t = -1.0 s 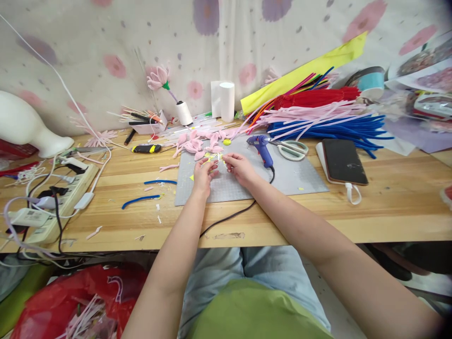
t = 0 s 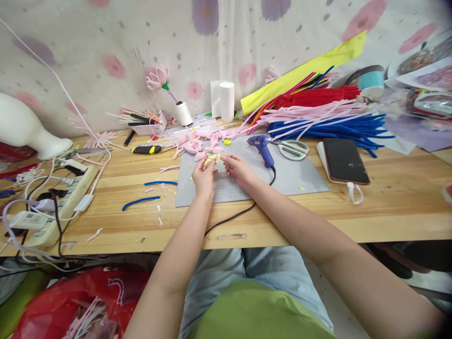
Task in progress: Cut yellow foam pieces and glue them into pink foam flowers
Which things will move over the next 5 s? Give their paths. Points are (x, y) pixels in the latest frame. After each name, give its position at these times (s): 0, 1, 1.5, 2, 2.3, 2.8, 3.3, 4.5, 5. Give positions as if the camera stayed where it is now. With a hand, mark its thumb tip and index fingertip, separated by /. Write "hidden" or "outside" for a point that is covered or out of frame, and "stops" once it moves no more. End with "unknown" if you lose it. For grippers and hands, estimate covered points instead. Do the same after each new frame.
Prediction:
left hand: (215, 159)/(208, 154) (218, 160)/(211, 155) (217, 162)/(206, 159) (218, 162)/(203, 160) (217, 161)/(201, 162) (217, 162)/(206, 163) (216, 163)/(206, 164) (215, 164)/(202, 162) (216, 163)/(203, 161)
right hand: (219, 157)/(223, 160) (217, 158)/(223, 164) (218, 162)/(221, 168) (219, 162)/(221, 166) (217, 165)/(219, 167) (216, 166)/(219, 168) (216, 167)/(218, 169) (219, 163)/(222, 166) (217, 164)/(221, 167)

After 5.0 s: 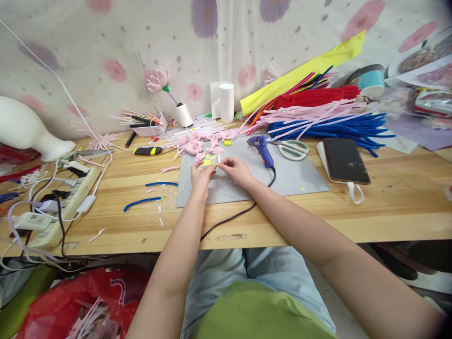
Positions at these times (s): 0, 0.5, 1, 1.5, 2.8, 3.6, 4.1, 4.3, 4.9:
blue hot glue gun: (263, 148) (263, 148) (263, 148) (263, 148) (263, 148) (259, 143) (241, 159) stops
right hand: (218, 164)/(221, 168) (218, 165)/(222, 168) (219, 165)/(221, 167) (219, 164)/(222, 167) (219, 166)/(220, 168) (250, 148)/(254, 148) (234, 168)/(237, 168) (234, 168)/(234, 166) (234, 168)/(233, 164)

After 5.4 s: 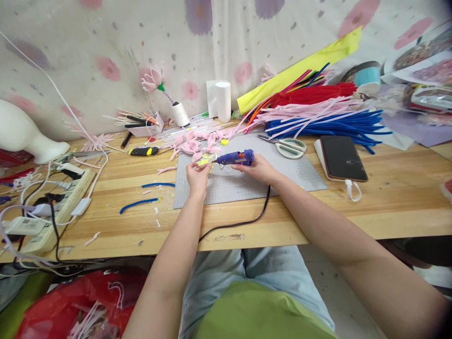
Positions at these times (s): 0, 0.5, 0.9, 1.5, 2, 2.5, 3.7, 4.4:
blue hot glue gun: (237, 158) (236, 158) (257, 142) (256, 143) stops
small white stick with yellow foam tip: (206, 164) (205, 164) (204, 163) (201, 164) (215, 165) (218, 165) stops
left hand: (211, 164)/(197, 164) (210, 163)/(196, 164) (208, 162)/(195, 164) (206, 163)/(193, 165) (217, 163)/(203, 165) (219, 163)/(205, 164) (220, 162)/(206, 164) (220, 165)/(205, 164)
right hand: (231, 167)/(231, 163) (231, 168)/(232, 165) (246, 149)/(251, 154) (249, 150)/(258, 143) (220, 168)/(223, 159) (221, 167)/(228, 159) (222, 170)/(228, 161) (223, 173)/(228, 163)

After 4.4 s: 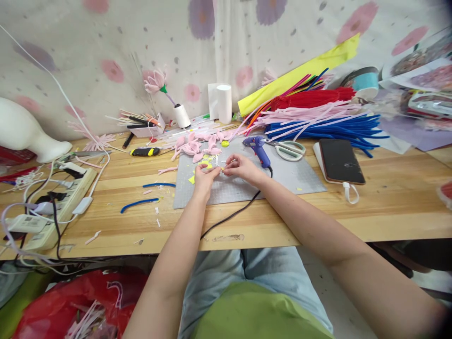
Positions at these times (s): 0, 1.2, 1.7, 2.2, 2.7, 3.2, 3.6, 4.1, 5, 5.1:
small white stick with yellow foam tip: (220, 169) (229, 160) (230, 162) hidden hidden hidden hidden hidden hidden hidden
left hand: (220, 167)/(206, 165) (232, 164)/(225, 155) (225, 165)/(224, 154) (220, 161)/(221, 152) (218, 161)/(220, 153) (217, 160)/(218, 152) (215, 162)/(214, 153) (183, 158)/(185, 160) (190, 163)/(185, 160) (196, 164)/(190, 157)
right hand: (223, 174)/(228, 164) (276, 149)/(271, 146) (277, 151)/(273, 147) (277, 152)/(274, 149) (238, 164)/(229, 158) (241, 165)/(231, 155) (242, 163)/(233, 156) (232, 162)/(230, 161) (227, 156)/(219, 155) (227, 155)/(220, 154)

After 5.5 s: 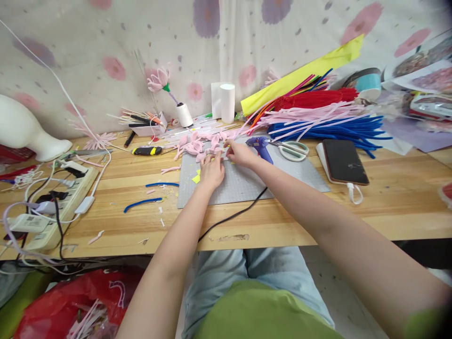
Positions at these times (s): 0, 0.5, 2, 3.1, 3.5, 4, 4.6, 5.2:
short thin white stick: hidden hidden hidden hidden (178, 154) (215, 162) (210, 164) (215, 168)
left hand: (222, 166)/(225, 152) (211, 160)/(212, 149) (215, 162)/(203, 157) (188, 169)/(190, 157) (182, 156)/(179, 149) (217, 164)/(212, 159) (215, 162)/(204, 160) (222, 172)/(211, 156)
right hand: (230, 156)/(223, 148) (225, 158)/(220, 151) (218, 165)/(218, 157) (229, 166)/(230, 161) (233, 170)/(231, 166) (224, 168)/(230, 165) (240, 168)/(243, 165) (252, 146)/(255, 147)

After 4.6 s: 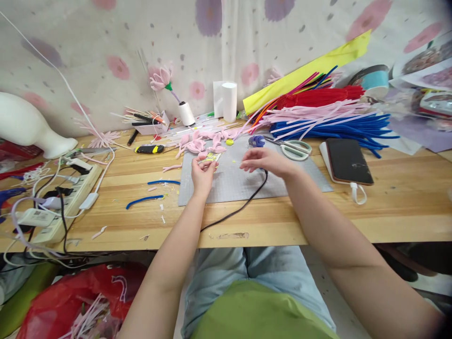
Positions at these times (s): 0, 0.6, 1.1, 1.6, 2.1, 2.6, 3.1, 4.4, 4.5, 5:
blue hot glue gun: (258, 142) (269, 139) (246, 157) (242, 163) (241, 163) (241, 162) (240, 163) (261, 143) (264, 142) (265, 143)
short thin white stick: (211, 162) (216, 167) (212, 166) (213, 166) (213, 166) (213, 166) (213, 166) (193, 156) (191, 156) (185, 165)
left hand: (216, 161)/(205, 158) (222, 170)/(212, 154) (218, 168)/(205, 156) (217, 169)/(205, 158) (216, 169)/(204, 158) (217, 169)/(205, 158) (217, 168)/(204, 157) (202, 154)/(189, 152) (199, 155)/(187, 152) (193, 164)/(181, 162)
right hand: (241, 166)/(244, 164) (254, 145)/(257, 146) (237, 166)/(244, 168) (236, 172)/(237, 170) (236, 172)/(234, 167) (236, 172)/(234, 167) (235, 173)/(234, 168) (252, 148)/(259, 150) (254, 148)/(262, 149) (259, 155)/(272, 148)

